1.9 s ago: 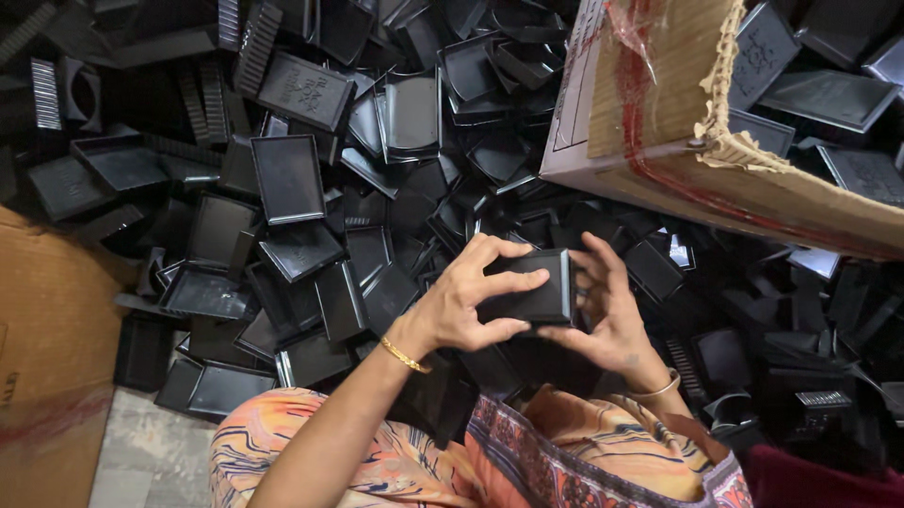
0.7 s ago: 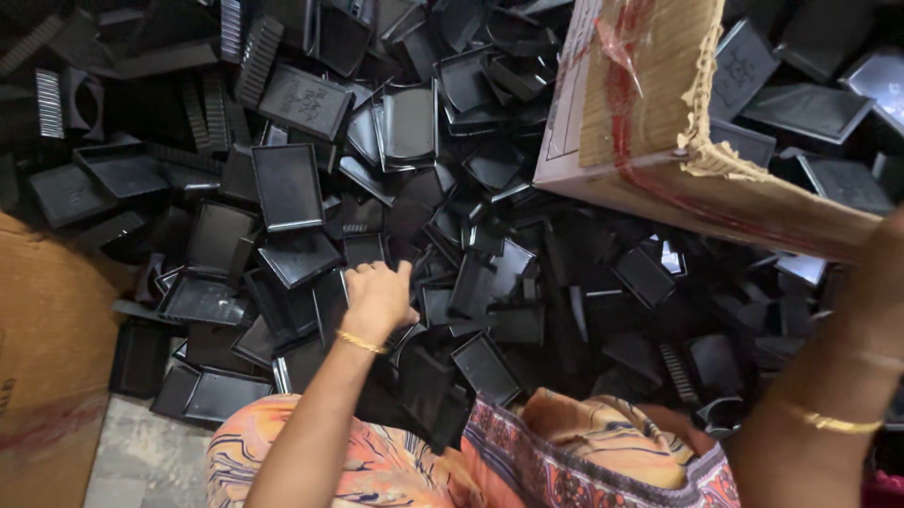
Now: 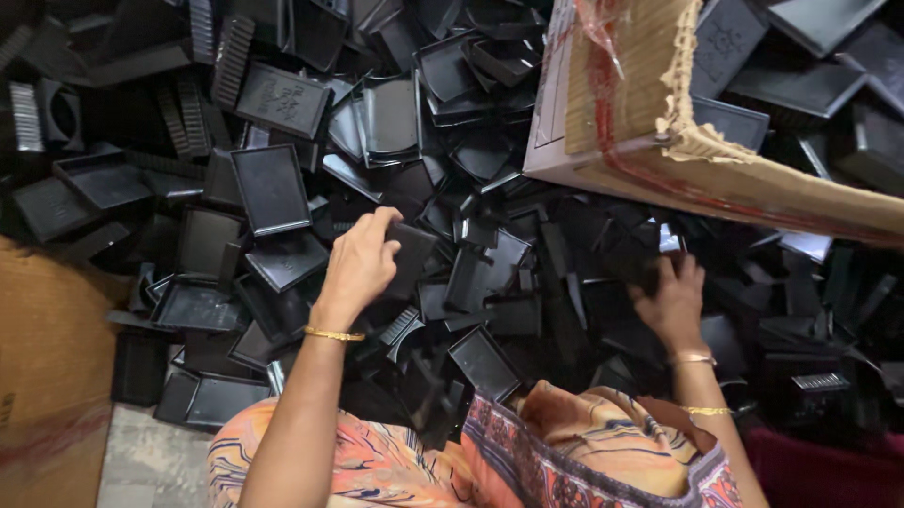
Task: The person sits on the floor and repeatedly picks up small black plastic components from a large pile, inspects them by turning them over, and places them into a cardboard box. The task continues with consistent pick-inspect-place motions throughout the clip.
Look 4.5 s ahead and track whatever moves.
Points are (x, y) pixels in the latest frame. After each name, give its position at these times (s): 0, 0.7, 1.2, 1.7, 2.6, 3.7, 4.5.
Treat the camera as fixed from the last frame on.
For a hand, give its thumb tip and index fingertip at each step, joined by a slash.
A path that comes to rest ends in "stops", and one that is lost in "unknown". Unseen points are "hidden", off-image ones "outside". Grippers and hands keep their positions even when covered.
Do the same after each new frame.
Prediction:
black plastic case half: (407, 258) (463, 280) (466, 314) (487, 271) (500, 275) hidden hidden
black plastic case half: (634, 261) (605, 254) (503, 316) (514, 253) (529, 254) hidden hidden
left hand: (391, 247)/(394, 220) (441, 301)/(422, 279) (482, 320)/(487, 282) (496, 283)/(477, 220) (507, 299)/(505, 247) (465, 282)/(438, 239) (407, 325)/(388, 295)
right hand: (632, 285)/(656, 256) (600, 286)/(611, 230) (515, 356)/(491, 251) (523, 301)/(530, 221) (535, 284)/(554, 213) (738, 199)/(756, 195) (615, 234)/(657, 222)

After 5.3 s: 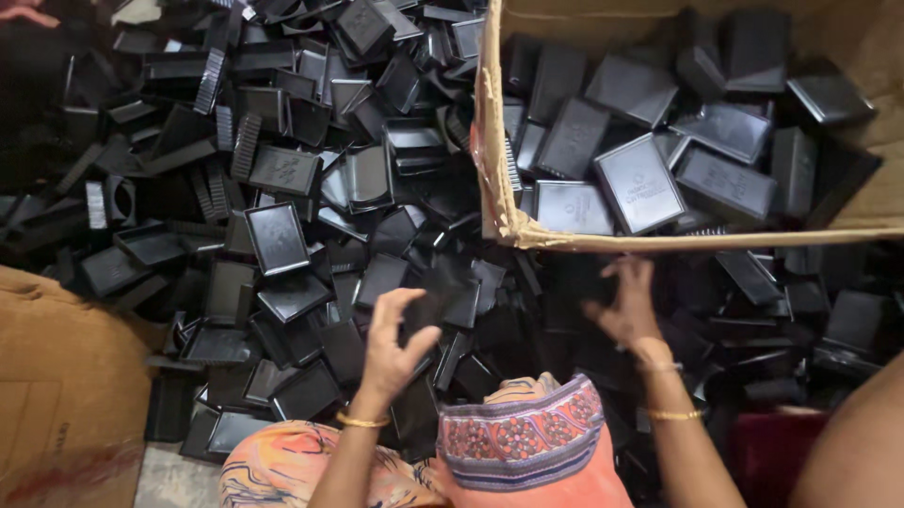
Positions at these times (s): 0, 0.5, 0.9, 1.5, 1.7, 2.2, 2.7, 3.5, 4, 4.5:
open cardboard box with red tape: (692, 120) (692, 120) (692, 120) (692, 120) (692, 120) (696, 125) (710, 75) (674, 84) stops
black plastic case half: (431, 299) (493, 315) (499, 300) (483, 297) (453, 280) hidden hidden hidden hidden hidden
black plastic case half: (590, 286) (524, 296) (526, 285) (502, 290) (466, 277) hidden hidden hidden hidden hidden
black plastic case half: hidden hidden hidden hidden hidden hidden hidden (582, 279) (466, 309) (468, 309)
left hand: (435, 331)/(419, 295) (495, 349)/(489, 303) (510, 344)/(501, 294) (476, 323)/(462, 295) (454, 301)/(434, 269) (559, 231)/(491, 156) (541, 190)/(516, 144) (403, 347)/(410, 332) (428, 306)/(407, 279) (433, 315)/(409, 301)
right hand: (582, 305)/(604, 269) (524, 343)/(510, 264) (527, 324)/(513, 255) (520, 292)/(515, 265) (531, 303)/(543, 270) (686, 218)/(656, 210) (717, 156)/(684, 158) (570, 295)/(589, 279) (489, 334)/(495, 279) (554, 281)/(589, 233)

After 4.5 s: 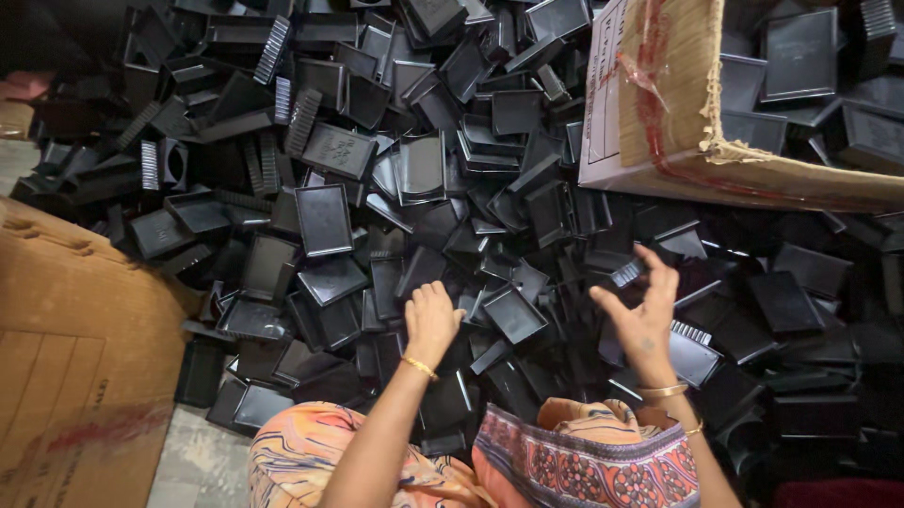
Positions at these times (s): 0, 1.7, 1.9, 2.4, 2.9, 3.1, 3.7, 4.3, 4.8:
black plastic case half: hidden hidden (426, 273) (440, 255) (499, 295) (487, 288) (511, 280) hidden hidden
black plastic case half: hidden hidden hidden (534, 246) (523, 275) (514, 277) (529, 274) hidden hidden
left hand: (459, 309)/(437, 292) (445, 284)/(417, 246) (435, 298)/(407, 257) (424, 271)/(419, 244) (508, 330)/(498, 275) (494, 325)/(495, 278) (493, 314)/(487, 274) (469, 289)/(463, 269) (450, 324)/(464, 301)
right hand: (593, 294)/(639, 249) (804, 158)/(863, 142) (557, 237)/(579, 202) (537, 274)/(552, 226) (517, 304)/(529, 245) (522, 318)/(527, 246) (549, 279)/(553, 231) (828, 143)/(837, 143) (518, 349)/(520, 320)

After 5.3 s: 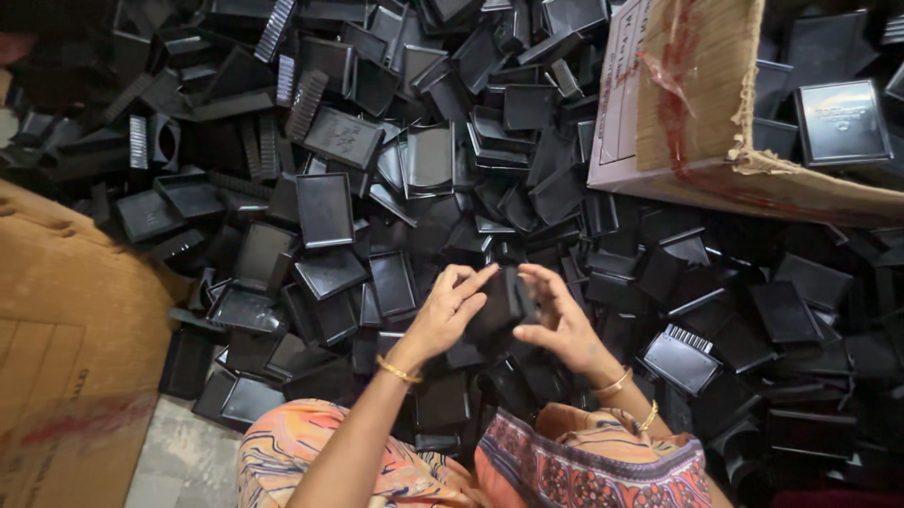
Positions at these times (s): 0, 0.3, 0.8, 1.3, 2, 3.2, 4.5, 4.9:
black plastic case half: (520, 298) (524, 274) (528, 293) hidden hidden hidden hidden hidden
black plastic case half: (492, 305) (500, 285) (506, 296) hidden hidden hidden hidden hidden
black plastic case half: (393, 284) (393, 284) (393, 284) (391, 274) (435, 257) (497, 284) hidden hidden
black plastic case half: hidden hidden hidden hidden hidden hidden (522, 328) (469, 279)
left hand: (488, 307)/(494, 271) (510, 325)/(500, 277) (507, 319)/(504, 280) (411, 271)/(373, 238) (430, 256)/(401, 253) (510, 316)/(498, 260) (508, 341)/(540, 316) (478, 292)/(458, 256)
right hand: (520, 334)/(525, 268) (533, 312)/(553, 254) (532, 310)/(534, 267) (853, 149)/(861, 152) (517, 264)/(524, 261) (525, 288)/(538, 235) (667, 214)/(673, 216) (574, 253)/(591, 220)

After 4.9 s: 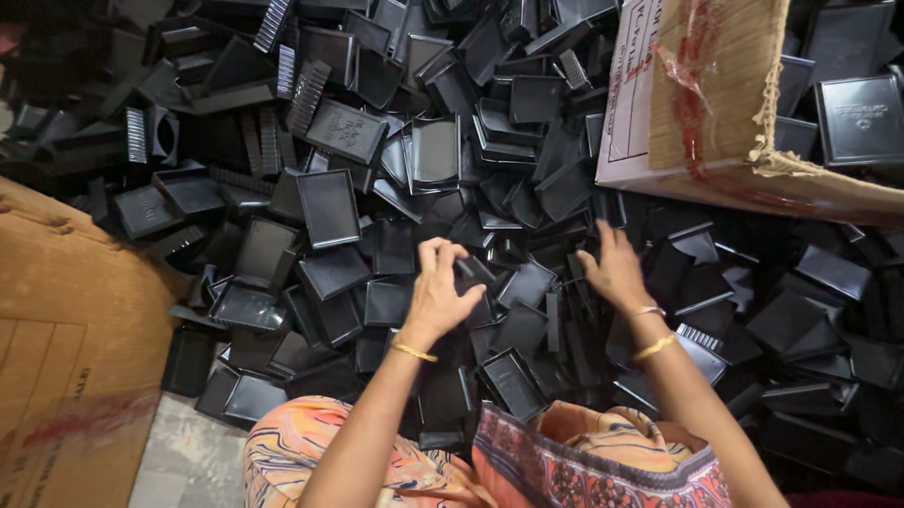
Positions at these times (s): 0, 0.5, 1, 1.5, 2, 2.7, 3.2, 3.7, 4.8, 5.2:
black plastic case half: (473, 274) (483, 260) (522, 277) (827, 156) hidden hidden hidden hidden hidden hidden
black plastic case half: hidden (553, 263) (551, 270) (838, 153) hidden hidden hidden hidden hidden hidden
black plastic case half: hidden hidden hidden hidden hidden (447, 257) (438, 282) (489, 311) (516, 285) hidden
black plastic case half: hidden hidden hidden hidden hidden hidden (583, 237) (514, 302) (529, 290) hidden
left hand: (482, 287)/(462, 250) (480, 288)/(449, 269) (515, 330)/(516, 278) (451, 254)/(436, 222) (359, 162)/(374, 106) (476, 298)/(432, 224) (457, 313)/(419, 246) (501, 347)/(491, 288) (493, 320)/(481, 283) (427, 280)/(395, 245)
right hand: (579, 247)/(597, 213) (553, 293)/(568, 268) (548, 307)/(569, 238) (757, 198)/(780, 162) (545, 247)/(528, 202) (529, 283)/(546, 231) (567, 263)/(603, 234) (517, 327)/(509, 276) (548, 291)/(543, 252) (857, 169)/(856, 157)

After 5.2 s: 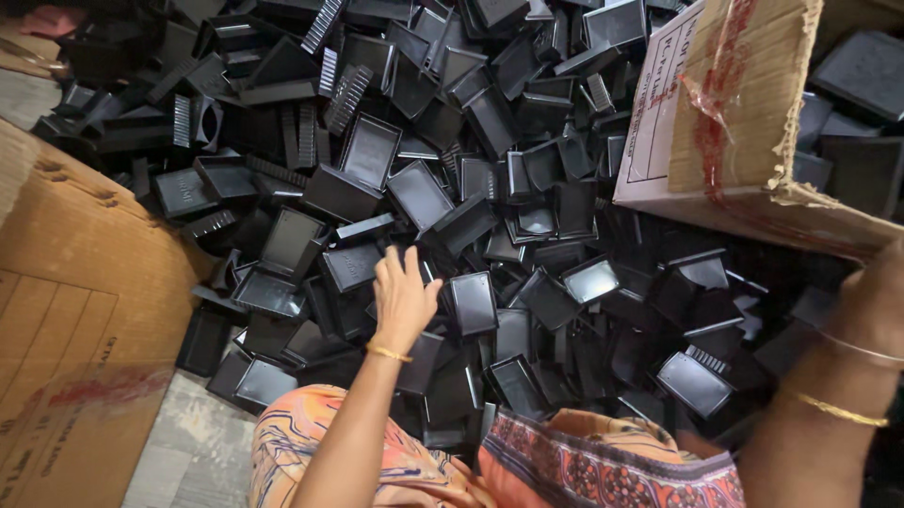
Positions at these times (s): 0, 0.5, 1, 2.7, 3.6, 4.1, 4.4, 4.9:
black plastic case half: (420, 195) (420, 195) (412, 241) hidden hidden hidden hidden hidden
black plastic case half: hidden hidden hidden hidden (432, 262) (484, 272) (513, 295) (518, 303)
black plastic case half: hidden hidden hidden hidden hidden (531, 305) (540, 286) (539, 281)
left hand: (439, 283)/(412, 247) (420, 263)/(408, 254) (402, 262)/(397, 222) (422, 305)/(414, 272) (440, 274)/(404, 242) (477, 303)/(462, 264) (516, 338)/(507, 289) (520, 349)/(512, 276)
right hand: (865, 205)/(865, 194) (545, 227)/(574, 198) (572, 243)/(582, 229) (898, 165)/outside (587, 252)/(621, 221) (548, 331)/(551, 293) (544, 323)/(575, 240) (549, 312)/(569, 244)

